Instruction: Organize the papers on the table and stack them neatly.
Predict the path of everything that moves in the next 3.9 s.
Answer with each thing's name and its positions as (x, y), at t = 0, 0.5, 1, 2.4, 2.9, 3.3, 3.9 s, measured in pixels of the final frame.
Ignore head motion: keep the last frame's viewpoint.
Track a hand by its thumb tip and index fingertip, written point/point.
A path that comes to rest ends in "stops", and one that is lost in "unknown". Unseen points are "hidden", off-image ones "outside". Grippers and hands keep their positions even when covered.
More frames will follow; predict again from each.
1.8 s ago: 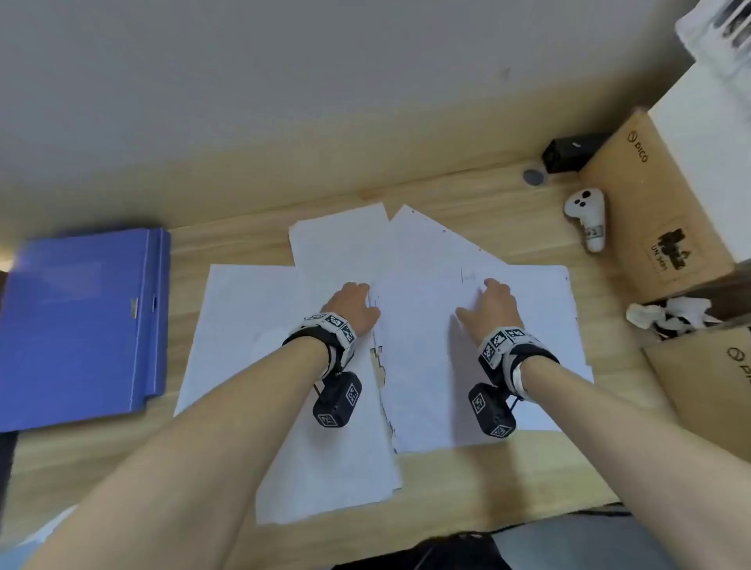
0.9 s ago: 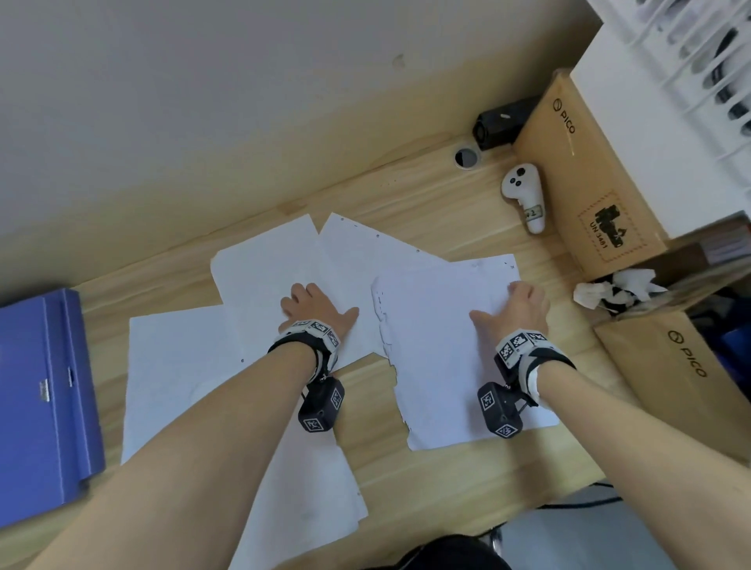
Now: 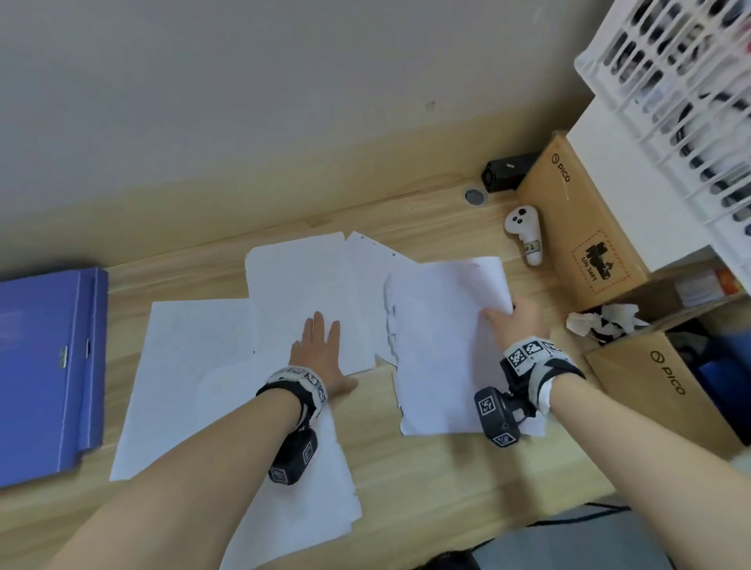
text pages with a torn edge: (455, 347) (436, 255) (416, 354) (445, 329) (408, 349) (402, 343) (428, 384)
printed form with a large table: (305, 303) (311, 306) (269, 284) (342, 360) (319, 396) (298, 395) (356, 419)
left hand: (353, 381)/(332, 323) (318, 348)/(332, 338) (228, 320)/(232, 338) (285, 371)/(293, 378) (274, 419)/(275, 412) (243, 425)/(244, 417) (323, 437)/(326, 420)
right hand: (488, 313)/(494, 320) (468, 286)/(484, 303) (371, 392)/(370, 382) (389, 348)/(401, 352) (408, 322)/(424, 303) (431, 307)/(450, 312) (484, 360)/(481, 358)

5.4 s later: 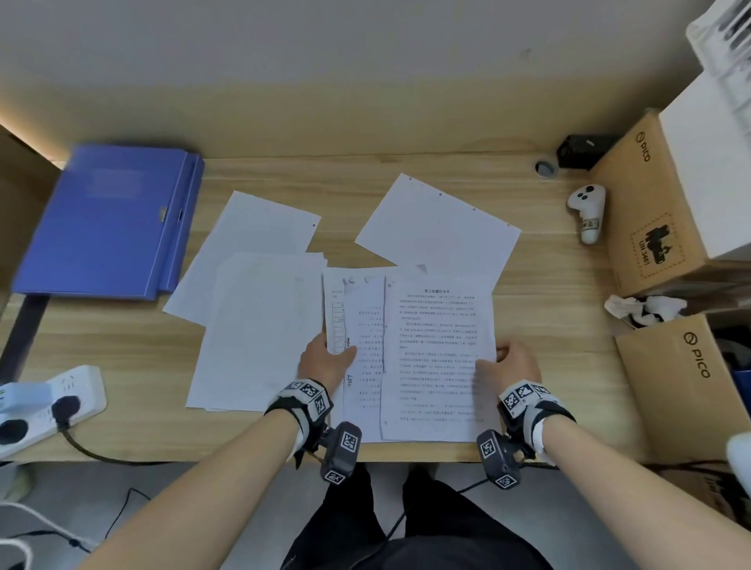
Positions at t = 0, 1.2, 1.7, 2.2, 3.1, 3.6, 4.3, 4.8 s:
text pages with a torn edge: (432, 356) (393, 333) stops
bunch of sheets with small tables: (261, 331) (263, 338) (269, 329) (265, 299) (279, 234) (286, 266) (256, 203) (312, 225)
sheet with a gray map: (244, 253) (246, 237) (270, 233) (184, 153) (239, 283) (220, 278) (249, 284) (247, 284)
left hand: (355, 346)/(344, 340) (190, 275)/(193, 260) (233, 249)/(218, 246) (130, 155)/(152, 163) (242, 319)/(255, 300) (207, 287)/(223, 280) (203, 268)/(213, 254) (222, 269)/(211, 236)
right hand: (483, 364)/(485, 356) (305, 283)/(313, 258) (308, 272)/(320, 270) (309, 242)/(325, 248) (258, 274)/(266, 276) (268, 254)/(280, 252) (294, 184)/(296, 185) (354, 215)/(350, 220)

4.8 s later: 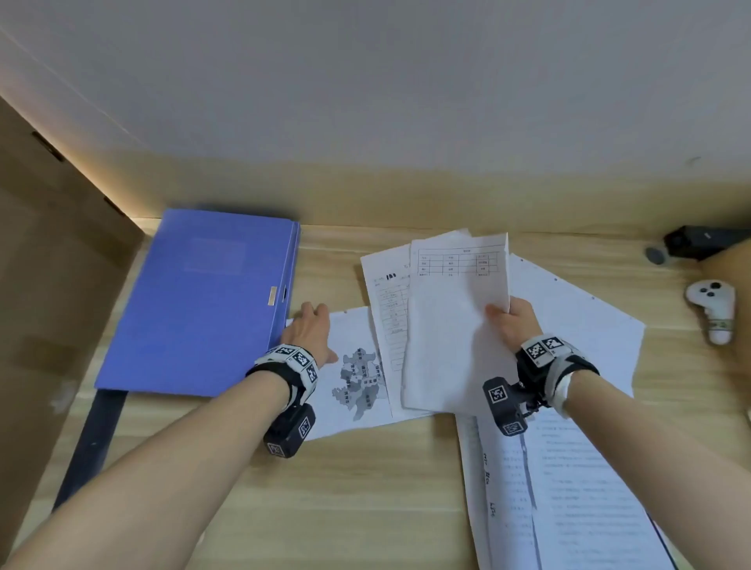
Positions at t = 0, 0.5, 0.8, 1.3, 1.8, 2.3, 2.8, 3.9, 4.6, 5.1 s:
bunch of sheets with small tables: (452, 323) (510, 363) (603, 419) (622, 485) (654, 501) outside outside outside hidden hidden
sheet with a gray map: (358, 376) (380, 311) (437, 308) (443, 339) (454, 296) (582, 394) (597, 454) (462, 430) (459, 448) (459, 448)
sheet with bold Chinese headings: (575, 317) (575, 317) (575, 317) (575, 317) (575, 317) (575, 317) (575, 317) (575, 317) (545, 325) (578, 308)
left hand: (334, 361)/(320, 319) (328, 327)/(327, 343) (406, 354)/(404, 366) (478, 439)/(467, 414) (502, 416)/(496, 405) (596, 470)/(591, 446) (534, 500)/(533, 455) (397, 434)/(395, 431) (483, 381)/(489, 363) (518, 346)/(510, 334)
right hand: (491, 310)/(484, 315) (562, 354)/(551, 346) (660, 412)/(651, 409) (676, 472)/(661, 475) (679, 432)/(703, 417) (685, 424)/(684, 419) (668, 472)/(686, 467) (523, 420)/(544, 406) (579, 327)/(594, 310) (596, 311)/(598, 310)

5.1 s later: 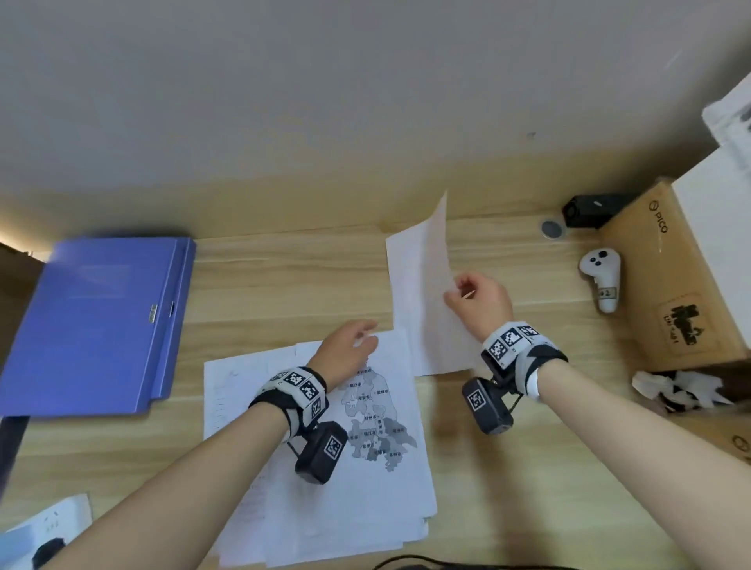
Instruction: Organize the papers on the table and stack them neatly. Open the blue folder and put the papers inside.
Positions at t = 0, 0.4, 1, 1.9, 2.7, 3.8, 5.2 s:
sheet with bold Chinese headings: (428, 294) (343, 324) (338, 444) (296, 457) (330, 323) (383, 360) (447, 362)
left hand: (373, 337)/(375, 325) (347, 334)/(356, 329) (296, 433)/(300, 414) (255, 448)/(250, 432) (280, 339)/(273, 318) (346, 382)/(344, 360) (373, 356)/(369, 341)
right hand: (448, 295)/(451, 293) (348, 376)/(342, 363) (385, 400)/(388, 403) (321, 428)/(345, 404) (369, 335)/(383, 293) (412, 381)/(419, 356) (476, 348)/(494, 318)

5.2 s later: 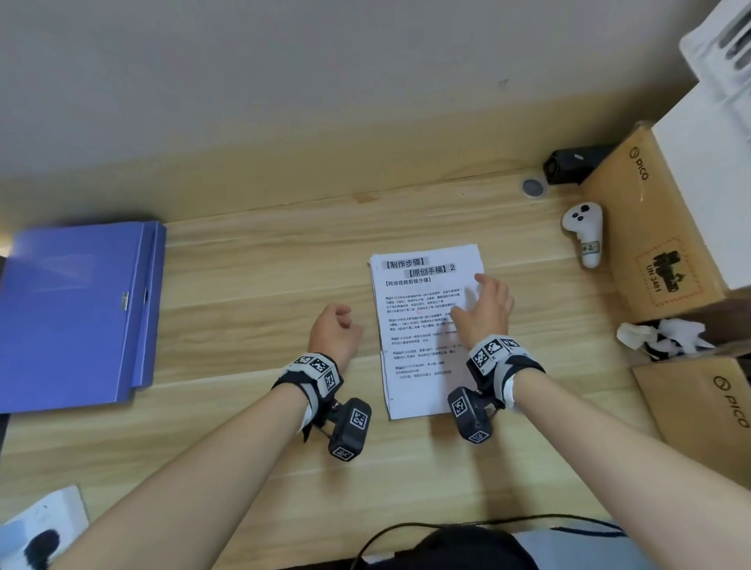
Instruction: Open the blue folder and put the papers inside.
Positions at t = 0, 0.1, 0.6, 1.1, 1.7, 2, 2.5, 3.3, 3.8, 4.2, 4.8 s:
blue box folder: (65, 315) (65, 315) (65, 315) (65, 315) (98, 311) (174, 306) (277, 328) (292, 333) stops
left hand: (356, 328)/(351, 313) (334, 324)/(334, 308) (169, 314)/(176, 296) (34, 355)/(8, 333) (50, 354)/(21, 334) (125, 354)/(107, 327) (237, 383)/(223, 353) (354, 351)/(330, 362) (330, 345)/(317, 344) (345, 357)/(318, 366) (354, 355)/(331, 359)
right hand: (459, 312)/(476, 281) (443, 314)/(456, 283) (279, 331)/(278, 313) (143, 337)/(154, 318) (157, 351)/(158, 319) (232, 355)/(233, 317) (336, 378)/(334, 343) (406, 353)/(397, 344) (404, 352)/(393, 346) (396, 349)/(382, 343) (410, 351)/(396, 342)

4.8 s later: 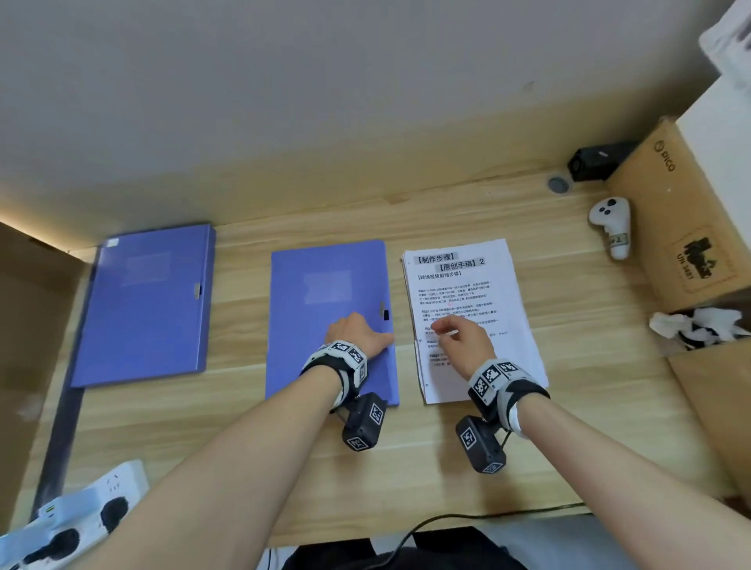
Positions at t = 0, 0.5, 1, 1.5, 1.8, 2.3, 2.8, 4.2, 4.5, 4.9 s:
sheet with bold Chinese headings: (472, 320) (472, 320) (472, 320) (472, 320) (472, 320) (463, 321) (459, 312) (228, 335) (219, 338) (279, 337)
blue box folder: (332, 323) (326, 330) (313, 328) (331, 326) stops
left hand: (392, 339)/(371, 343) (262, 321)/(269, 315) (217, 408)/(214, 363) (247, 393)/(252, 388) (281, 353)/(280, 353) (432, 353)/(436, 345) (429, 362)/(430, 369) (178, 351)/(168, 365) (157, 349)/(166, 365) (227, 354)/(229, 368)
right hand: (445, 337)/(431, 329) (362, 338)/(349, 329) (350, 359)/(345, 358) (362, 359)/(363, 363) (401, 321)/(394, 317) (495, 325)/(529, 305) (499, 319)/(503, 309) (367, 351)/(371, 316) (363, 347)/(371, 330) (362, 346)/(366, 314)

